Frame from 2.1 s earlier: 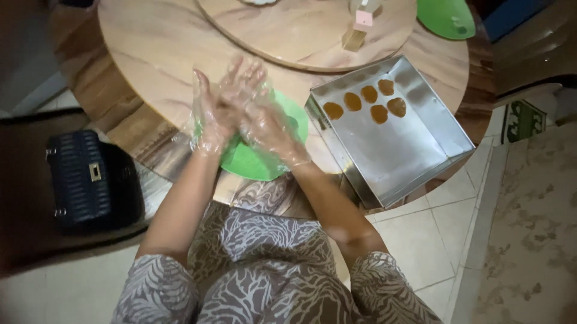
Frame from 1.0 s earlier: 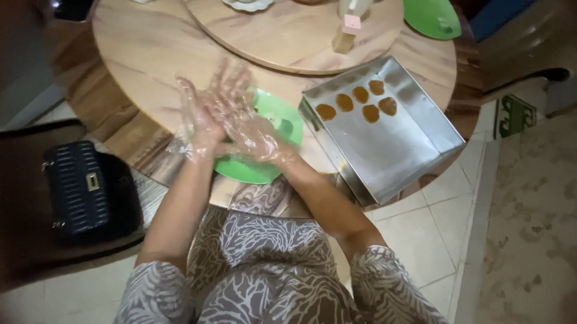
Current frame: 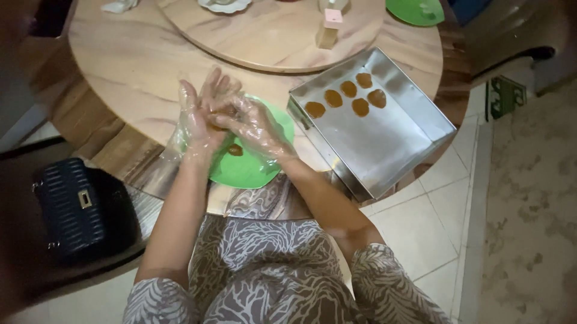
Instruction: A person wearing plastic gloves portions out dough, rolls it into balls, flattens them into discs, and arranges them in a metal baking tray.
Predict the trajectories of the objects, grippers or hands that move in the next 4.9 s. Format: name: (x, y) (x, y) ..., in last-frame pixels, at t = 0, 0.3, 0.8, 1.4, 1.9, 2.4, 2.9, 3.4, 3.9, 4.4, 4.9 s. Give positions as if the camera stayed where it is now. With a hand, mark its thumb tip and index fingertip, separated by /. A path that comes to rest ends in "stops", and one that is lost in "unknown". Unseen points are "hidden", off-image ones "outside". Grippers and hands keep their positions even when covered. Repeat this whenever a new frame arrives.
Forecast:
brown dough piece: (217, 121) (218, 124) (219, 126) (235, 142) (345, 143) (349, 110) (345, 119) (342, 127) (335, 130) stops
left hand: (178, 86)/(215, 70) (171, 88)/(207, 71) (177, 87)/(216, 68) (170, 88)/(207, 72) (165, 94)/(198, 73) (160, 92)/(194, 73) (167, 94)/(195, 77) (168, 89)/(200, 70) stops
right hand: (209, 122)/(209, 112) (210, 125)/(209, 114) (208, 121)/(209, 107) (234, 138)/(227, 133) (346, 137)/(351, 131) (347, 106)/(349, 100) (359, 110)/(363, 112) (343, 119)/(344, 120) (352, 113)/(349, 110) (359, 114)/(356, 111) (369, 102)/(371, 96)

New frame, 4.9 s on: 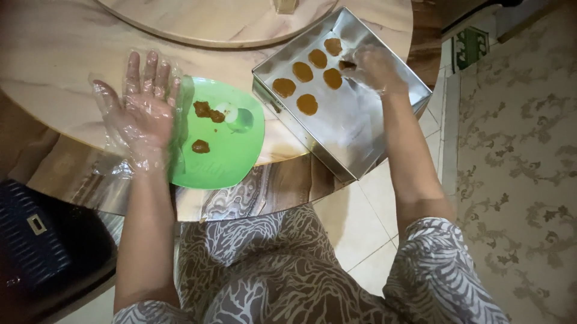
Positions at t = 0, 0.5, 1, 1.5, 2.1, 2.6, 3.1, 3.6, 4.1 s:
brown dough piece: (307, 104) (307, 104) (307, 104) (307, 104) (309, 108) (314, 108) (315, 112) (319, 104) (319, 104)
right hand: (340, 69)/(342, 62) (336, 72)/(334, 59) (335, 69)/(335, 69) (353, 91)/(331, 65) (309, 114)/(319, 100) (311, 113)/(317, 101) (315, 109)/(317, 105) (318, 97)/(327, 91) (325, 83)/(321, 84)

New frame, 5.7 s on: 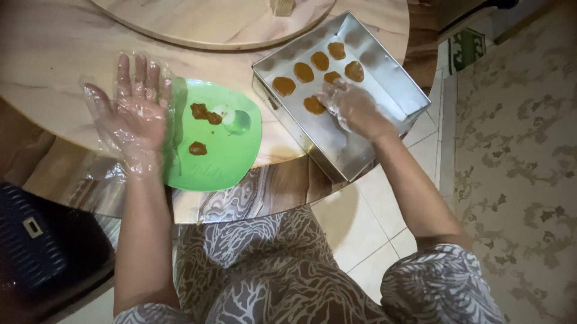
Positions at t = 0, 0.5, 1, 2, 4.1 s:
left hand: (87, 85)/(124, 59) (83, 86)/(120, 58) (82, 85)/(117, 58) (89, 85)/(124, 60) (69, 92)/(104, 60)
right hand: (338, 86)/(335, 94) (311, 120)/(303, 99) (308, 95)/(300, 92) (322, 112)/(309, 101) (217, 109)/(209, 99)

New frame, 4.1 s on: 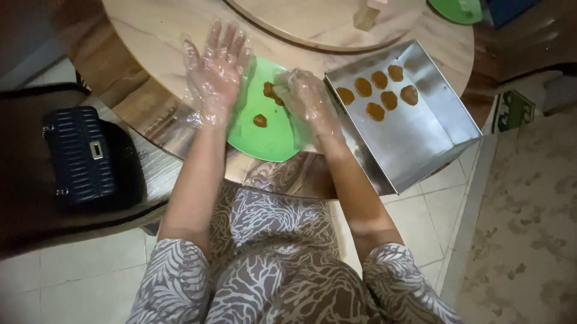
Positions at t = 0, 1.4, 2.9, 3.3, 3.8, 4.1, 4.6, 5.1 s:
left hand: (185, 40)/(218, 23) (224, 47)/(262, 40) (234, 45)/(269, 37) (225, 46)/(267, 39) (223, 46)/(267, 35) (230, 46)/(277, 39) (233, 48)/(275, 43) (236, 52)/(278, 47)
right hand: (286, 91)/(282, 81) (265, 84)/(260, 76) (259, 81)/(259, 68) (262, 73)/(257, 68) (251, 80)/(245, 76) (252, 78)/(247, 74) (262, 72)/(259, 69) (261, 70)/(260, 69)

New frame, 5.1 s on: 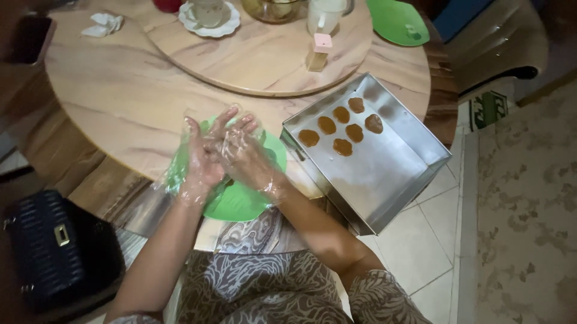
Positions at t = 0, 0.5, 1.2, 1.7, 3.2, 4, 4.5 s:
left hand: (189, 123)/(233, 110) (169, 123)/(206, 101) (181, 120)/(214, 100) (158, 120)/(206, 92) (150, 125)/(188, 98) (145, 123)/(183, 98) (144, 123)/(185, 96)
right hand: (213, 142)/(211, 141) (210, 147)/(214, 141) (223, 150)/(220, 140) (201, 155)/(194, 147) (187, 174)/(180, 149) (183, 183)/(181, 147) (189, 179)/(181, 148)

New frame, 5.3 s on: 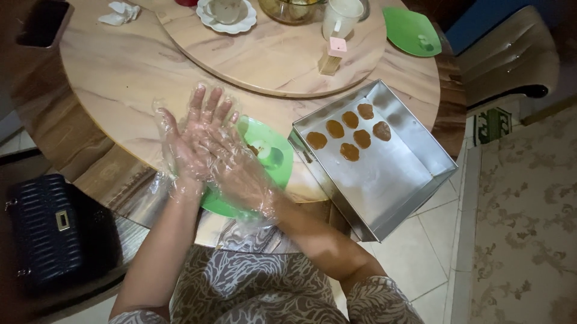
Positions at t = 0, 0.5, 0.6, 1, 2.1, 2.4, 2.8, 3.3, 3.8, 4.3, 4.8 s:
left hand: (160, 112)/(200, 87) (168, 113)/(214, 93) (164, 115)/(209, 95) (157, 116)/(201, 89) (166, 112)/(214, 91) (168, 114)/(205, 91) (164, 113)/(204, 90) (154, 119)/(202, 87) (155, 118)/(199, 86) (163, 113)/(206, 84) (159, 111)/(203, 83)
right hand: (199, 172)/(191, 144) (209, 159)/(198, 136) (215, 156)/(204, 135) (240, 128)/(228, 114) (232, 149)/(219, 138) (225, 158)/(207, 146) (214, 165)/(210, 150) (211, 156)/(196, 133) (210, 177)/(205, 160) (190, 207)/(182, 178) (183, 198)/(178, 152)

